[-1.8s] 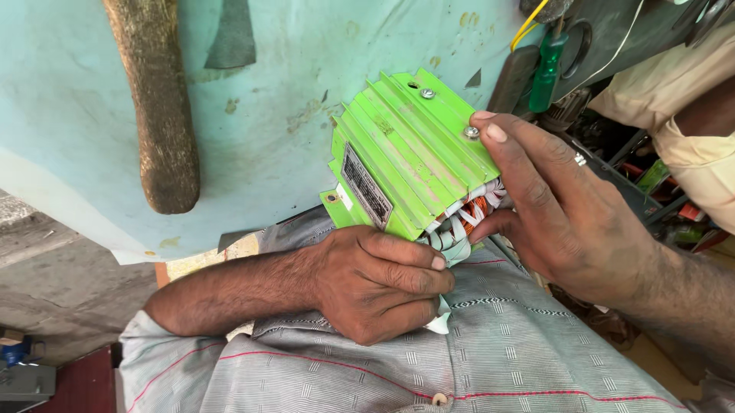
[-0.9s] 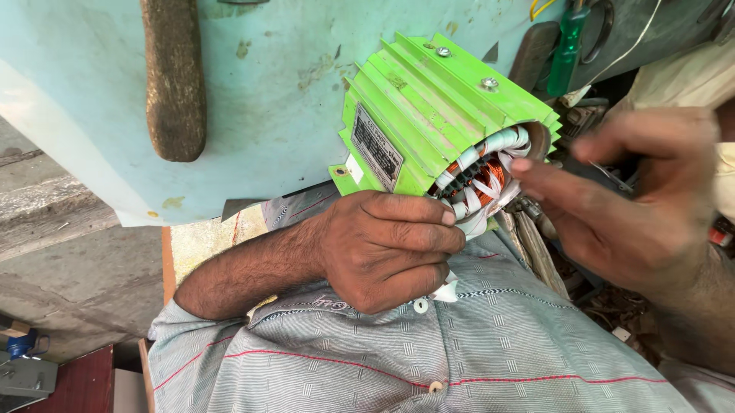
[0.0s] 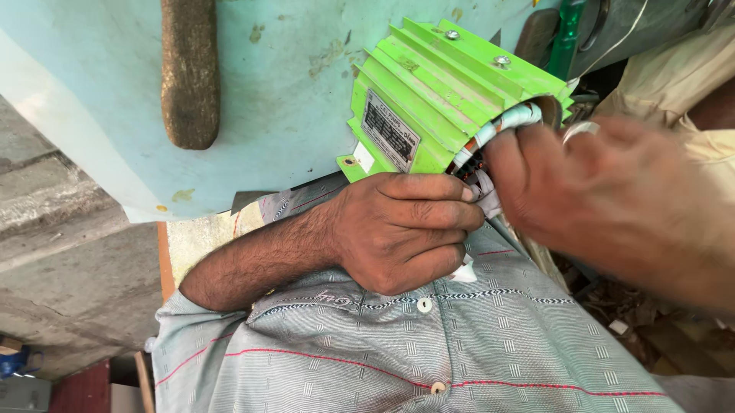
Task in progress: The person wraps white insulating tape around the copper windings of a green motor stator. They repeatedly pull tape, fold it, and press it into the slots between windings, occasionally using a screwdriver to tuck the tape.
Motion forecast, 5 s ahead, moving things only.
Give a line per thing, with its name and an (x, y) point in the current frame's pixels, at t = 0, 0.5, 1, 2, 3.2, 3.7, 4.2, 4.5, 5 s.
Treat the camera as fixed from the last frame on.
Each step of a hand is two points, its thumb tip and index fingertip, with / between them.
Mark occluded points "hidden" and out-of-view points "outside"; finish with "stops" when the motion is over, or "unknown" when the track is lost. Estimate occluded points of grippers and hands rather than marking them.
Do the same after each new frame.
green motor stator with copper windings: (454, 117) (446, 113) (443, 116) (439, 114) (439, 115) (439, 118) (438, 125) (451, 140) (474, 150)
strip of white insulating tape: (463, 271) (457, 273) (456, 276) (449, 276) (451, 273) (446, 276) (443, 273) (450, 276) (460, 275)
left hand: (430, 255)/(436, 241) (424, 255)/(429, 241) (427, 258)/(428, 246) (425, 254)/(418, 244) (424, 246)/(423, 239) (420, 256)/(419, 243) (420, 257)/(429, 244) (431, 260)/(442, 252) (440, 270)/(460, 252)
right hand: (539, 168)/(547, 161) (539, 181)/(540, 155) (519, 167)/(530, 167) (564, 178)/(513, 154) (527, 169)/(521, 148) (517, 172)/(490, 142) (520, 169)/(518, 153) (538, 167)/(561, 143) (536, 171)/(584, 148)

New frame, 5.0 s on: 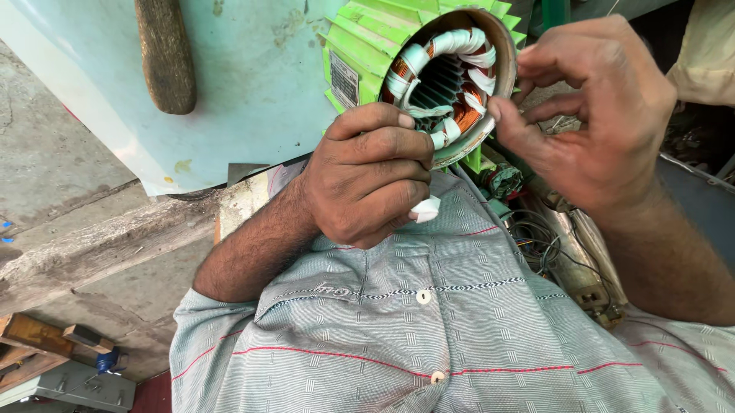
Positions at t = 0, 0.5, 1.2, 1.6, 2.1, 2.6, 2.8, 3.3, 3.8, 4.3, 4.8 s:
green motor stator with copper windings: (420, 71) (428, 69) (426, 73) (423, 74) (415, 72) (421, 66) (424, 70) (431, 67) (434, 74) (441, 75) (432, 74)
strip of white insulating tape: (426, 210) (429, 206) (426, 208) (423, 207) (423, 206) (424, 205) (426, 206) (462, 209) (466, 192) (474, 187) hidden
left hand: (407, 207)/(420, 181) (414, 207)/(424, 182) (413, 207)/(423, 184) (414, 209)/(418, 184) (415, 207)/(417, 183) (415, 203)/(420, 183) (416, 208)/(421, 183) (438, 201)/(443, 186) (435, 200)/(431, 171) (442, 199)/(442, 165) (439, 190)/(434, 156)
right hand: (501, 97)/(536, 54) (506, 108)/(539, 54) (513, 99)/(530, 73) (488, 110)/(503, 108) (513, 114)/(527, 105) (495, 137)/(497, 125) (498, 104)/(531, 77) (508, 87)/(538, 58) (508, 84)/(539, 58) (514, 91)/(544, 48) (523, 82)/(532, 43)

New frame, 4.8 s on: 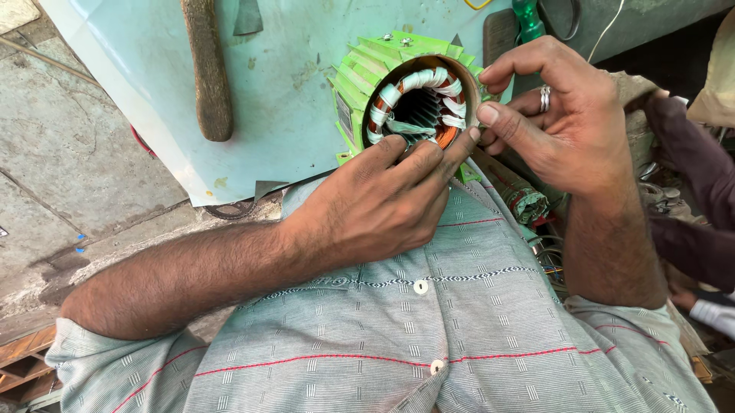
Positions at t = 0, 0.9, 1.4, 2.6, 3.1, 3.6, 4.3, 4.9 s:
green motor stator with copper windings: (408, 103) (411, 100) (419, 97) (397, 117) stops
strip of white insulating tape: hidden hidden (451, 204) (423, 201) (421, 210) (431, 240) (400, 225) (403, 213)
left hand: (420, 199)/(416, 170) (424, 203)/(417, 174) (423, 217)/(422, 188) (413, 231)/(436, 222) (418, 245)/(430, 240) (410, 292)/(400, 262) (286, 259)/(287, 231) (369, 299)/(357, 282)
right hand: (488, 109)/(493, 79) (471, 112)/(493, 80) (442, 136)/(441, 106) (466, 186)/(472, 169) (426, 230)/(420, 210) (434, 244)/(428, 232) (445, 213)/(434, 208) (431, 178)/(417, 178)

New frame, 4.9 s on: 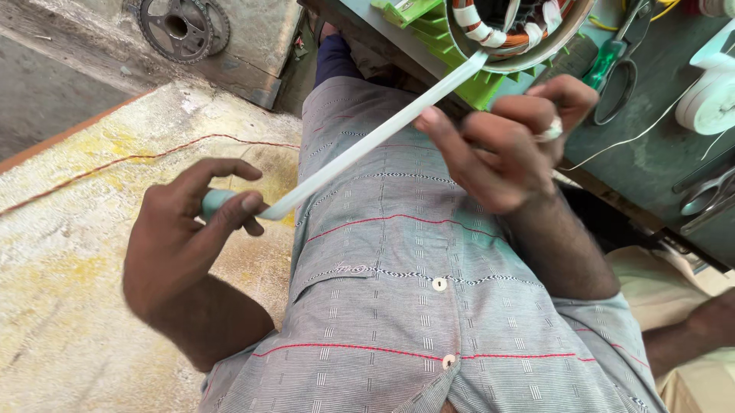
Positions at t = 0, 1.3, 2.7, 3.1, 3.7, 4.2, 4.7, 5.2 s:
green motor stator with copper windings: (494, 21) outside outside outside (457, 50) (435, 68) (424, 68) (413, 72)
strip of white insulating tape: (367, 145) (423, 177) (434, 78) (405, 150) (417, 123) (410, 121) (491, 185) (533, 176)
left hand: (258, 202)/(256, 177) (420, 130)/(446, 122) (406, 112)/(418, 99) (384, 140)/(401, 129) (424, 123)/(426, 94) (415, 98)/(421, 86) (413, 90)/(421, 81) (405, 93)/(411, 81)
right hand: (423, 132)/(419, 119) (428, 202)/(429, 194) (477, 95)/outside (430, 115)/outside (434, 125)/(512, 17) (389, 154)/(412, 154) (533, 255)/(550, 234) (590, 235)/(571, 235)

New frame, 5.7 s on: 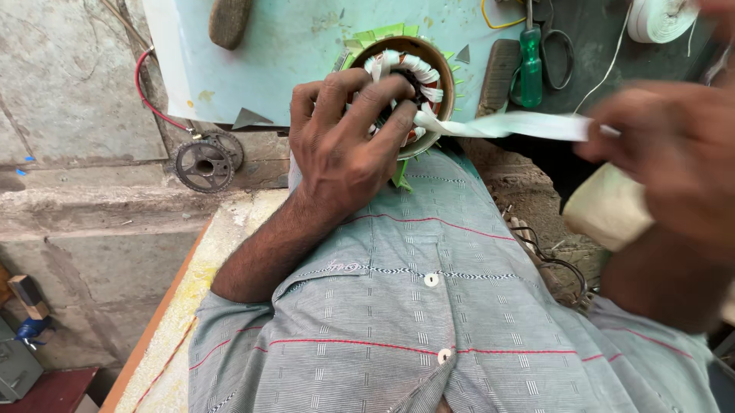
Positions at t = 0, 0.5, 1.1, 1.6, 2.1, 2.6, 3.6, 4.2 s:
green motor stator with copper windings: (397, 91) (391, 75) (395, 61) (416, 51) (412, 43) (402, 32) (439, 91) (432, 84)
strip of white insulating tape: (517, 124) (445, 110) (447, 96) (444, 99) (445, 70) outside (498, 26) (500, 92)
left hand: (407, 116)/(409, 103) (417, 119)/(413, 100) (424, 111)/(410, 83) (426, 100)/(426, 77) (442, 84)/(426, 66) (439, 84)/(430, 67) (462, 141)/(459, 123) (463, 114)/(456, 118)
right hand: (612, 102)/(596, 109) (462, 116)/(453, 112) (473, 40)/(482, 42) (414, 65)/(427, 58) (433, 58)/(434, 42) outside (522, 82)/(497, 52) (524, 94)/(508, 72)

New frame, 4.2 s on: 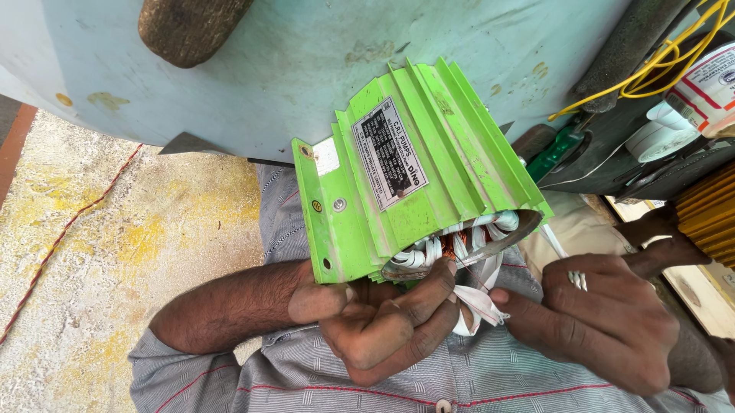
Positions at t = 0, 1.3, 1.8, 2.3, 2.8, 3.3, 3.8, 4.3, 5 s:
green motor stator with copper windings: (420, 172) (400, 185) (408, 250) (409, 288) (417, 295) (440, 316) (429, 280) (418, 246) (427, 189)
strip of white insulating tape: (488, 281) (459, 302) (448, 324) (444, 336) (461, 354) (606, 374) (562, 332) (542, 291) (563, 200)
left hand: (437, 268)/(428, 270) (413, 307)/(429, 291) (406, 338)/(423, 335) (422, 348)/(416, 346) (428, 331)/(434, 330) (424, 352)/(441, 357) (433, 318)/(432, 314) (419, 275)/(431, 271) (437, 294)/(465, 285)
right hand: (506, 303)/(511, 287) (457, 255)/(458, 240) (442, 289)/(441, 274) (444, 308)/(441, 292) (505, 331)/(512, 347) (491, 367)/(479, 396) (587, 360)/(608, 365) (594, 329)/(604, 315) (533, 275)/(523, 263)

